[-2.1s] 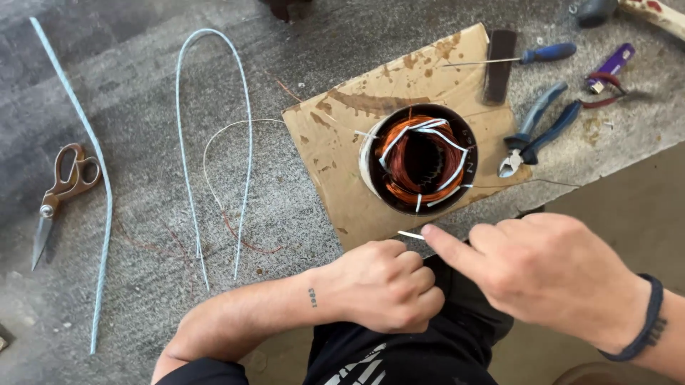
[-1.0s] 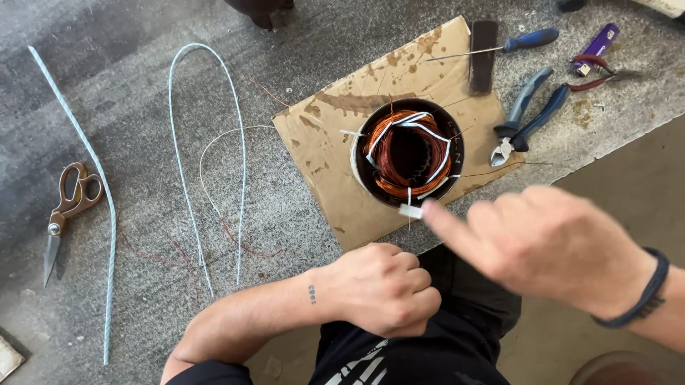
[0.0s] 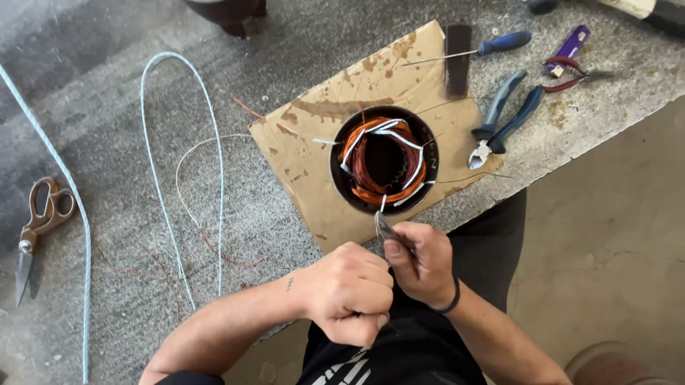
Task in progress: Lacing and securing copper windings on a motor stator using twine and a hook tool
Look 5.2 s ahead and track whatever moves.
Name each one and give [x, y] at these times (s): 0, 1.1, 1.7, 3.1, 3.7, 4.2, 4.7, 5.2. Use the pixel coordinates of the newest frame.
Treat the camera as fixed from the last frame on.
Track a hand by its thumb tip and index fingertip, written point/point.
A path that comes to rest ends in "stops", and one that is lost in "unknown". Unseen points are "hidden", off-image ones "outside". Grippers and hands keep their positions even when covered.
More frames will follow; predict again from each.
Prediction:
small knife: [392, 233] [400, 239] [396, 226] [388, 236] [399, 234] [397, 248] [396, 248] [433, 251]
left hand: [385, 308]/[365, 311] [383, 314]/[358, 312] [383, 316]/[358, 314] [378, 324]/[361, 322] [375, 328]/[357, 328] [384, 332]/[358, 330] [385, 332]/[362, 328] [354, 367]/[408, 331]
right hand: [391, 244]/[393, 234] [395, 247]/[401, 235] [396, 232]/[399, 222] [400, 248]/[401, 241] [400, 235]/[404, 237] [397, 248]/[406, 253] [398, 249]/[413, 256] [440, 259]/[433, 251]

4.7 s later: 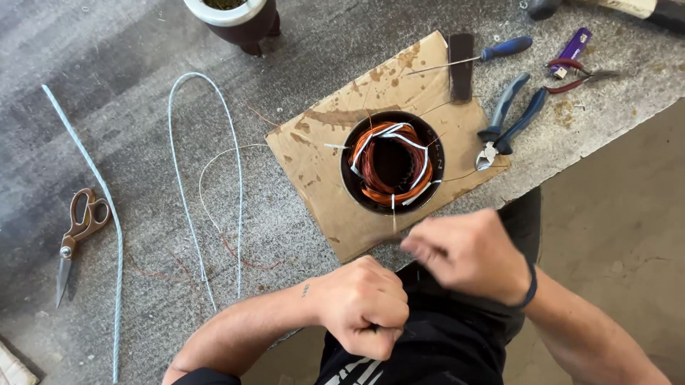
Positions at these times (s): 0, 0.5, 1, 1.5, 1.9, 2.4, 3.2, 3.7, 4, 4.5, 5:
small knife: [405, 244] [441, 247] [443, 233] [400, 225] [402, 218] [422, 246] [396, 218] [406, 219] [453, 230] [410, 224] [403, 222]
left hand: [395, 323]/[373, 319] [362, 344]/[414, 315] [409, 278]/[418, 260] [405, 288]/[380, 284] [405, 294]/[370, 292] [393, 289]/[374, 291] [375, 270]/[368, 292] [407, 304]/[373, 307] [424, 307]/[399, 308] [413, 293]/[400, 304] [420, 297]/[409, 304]
right hand: [406, 244]/[421, 252] [448, 254]/[442, 248] [453, 241]/[445, 235] [396, 236]/[407, 230] [398, 229]/[412, 223] [405, 265]/[412, 253] [397, 229]/[383, 244] [414, 229]/[405, 249] [449, 241]/[450, 219] [452, 229]/[444, 227] [443, 223]/[426, 215]

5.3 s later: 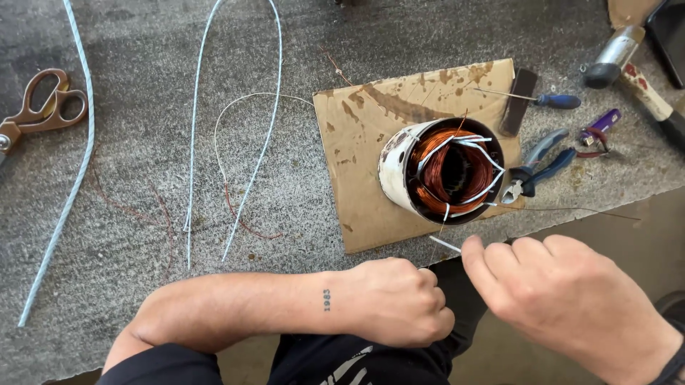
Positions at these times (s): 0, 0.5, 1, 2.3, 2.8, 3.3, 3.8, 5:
small knife: [452, 247] [458, 241] [462, 235] [459, 246] [523, 259] [437, 251] [436, 241] [415, 248]
left hand: [436, 315]/[418, 316] [439, 331]/[420, 322] [442, 347]/[426, 331] [437, 358]/[421, 340] outside/[475, 376] [448, 305]/[437, 279] [459, 311]/[414, 290] [465, 334]/[416, 311]
right hand: [498, 259]/[480, 249] [510, 254]/[488, 242] [505, 247]/[488, 235] [503, 253]/[483, 242] [506, 276]/[522, 245] [437, 262]/[429, 248] [447, 252]/[439, 239] [432, 257]/[423, 248]

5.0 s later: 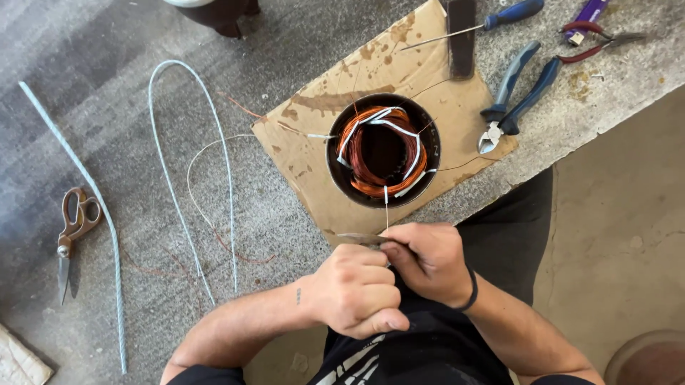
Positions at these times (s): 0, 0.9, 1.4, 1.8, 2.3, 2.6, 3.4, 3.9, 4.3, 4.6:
small knife: [372, 241] [393, 234] [406, 233] [420, 201] [385, 221] [386, 226] [391, 233] [399, 215] [397, 211] [411, 200]
left hand: [403, 322]/[372, 306] [404, 334]/[369, 316] [404, 346]/[367, 321] [384, 346]/[360, 328] [387, 351]/[360, 328] [389, 357]/[361, 330] [414, 360]/[383, 332] [413, 360]/[382, 333] [414, 378]/[381, 350] outside/[381, 354]
right hand: [389, 245]/[384, 237] [399, 240]/[395, 238] [417, 237]/[415, 233] [416, 215]/[425, 195] [387, 234]/[396, 215] [396, 232]/[402, 216] [395, 242]/[386, 229] [402, 227]/[391, 228] [404, 219]/[390, 227] [418, 212]/[400, 220]

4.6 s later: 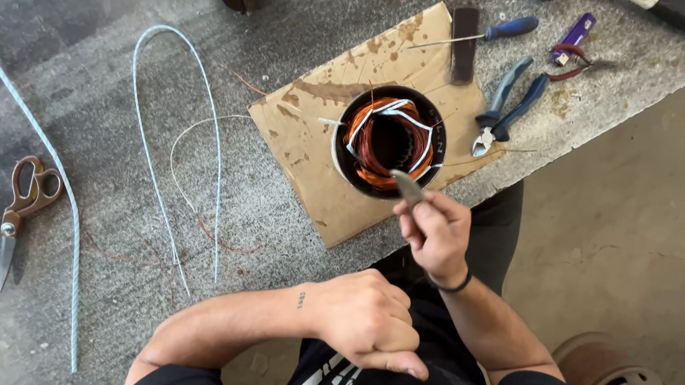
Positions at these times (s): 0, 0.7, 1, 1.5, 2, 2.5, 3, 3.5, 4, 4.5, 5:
small knife: [411, 192] [410, 221] [391, 202] [389, 223] [394, 227] [396, 227] [391, 229] [419, 235] [473, 167] [498, 173] [491, 106]
left hand: [420, 373]/[383, 342] [409, 257]/[418, 227] [414, 266]/[386, 255] [406, 272]/[374, 263] [409, 282]/[371, 271] [408, 294]/[365, 280] [410, 311]/[366, 292] [382, 331]/[340, 330] [279, 211]/[307, 214] [362, 206]/[334, 167] [375, 203]/[330, 155]
right hand: [417, 204]/[399, 212] [421, 231]/[409, 227] [403, 211]/[387, 218] [399, 229]/[384, 229] [406, 234]/[390, 232] [407, 234]/[395, 228] [405, 234]/[391, 234] [425, 236]/[412, 231] [472, 172]/[476, 158] [486, 166]/[487, 171] [489, 102]/[466, 84]

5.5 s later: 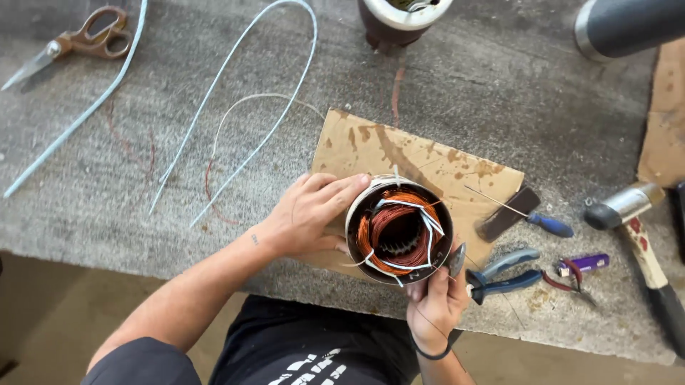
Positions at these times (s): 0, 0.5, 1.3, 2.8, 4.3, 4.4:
small knife: [456, 263] [416, 294] [379, 296] [344, 291] [353, 289] [333, 303]
motor stator with copper windings: [399, 230] [386, 227] [386, 221] stops
left hand: [356, 252]/[364, 182] [322, 236]/[331, 217] [323, 359]/[323, 348] [316, 347]/[292, 341] [309, 376]/[288, 349] [311, 376]/[290, 350]
right hand: [442, 273]/[453, 243] [404, 302]/[416, 274] [377, 310]/[372, 278] [359, 306]/[360, 295] [375, 302]/[371, 292] [356, 320]/[351, 306]

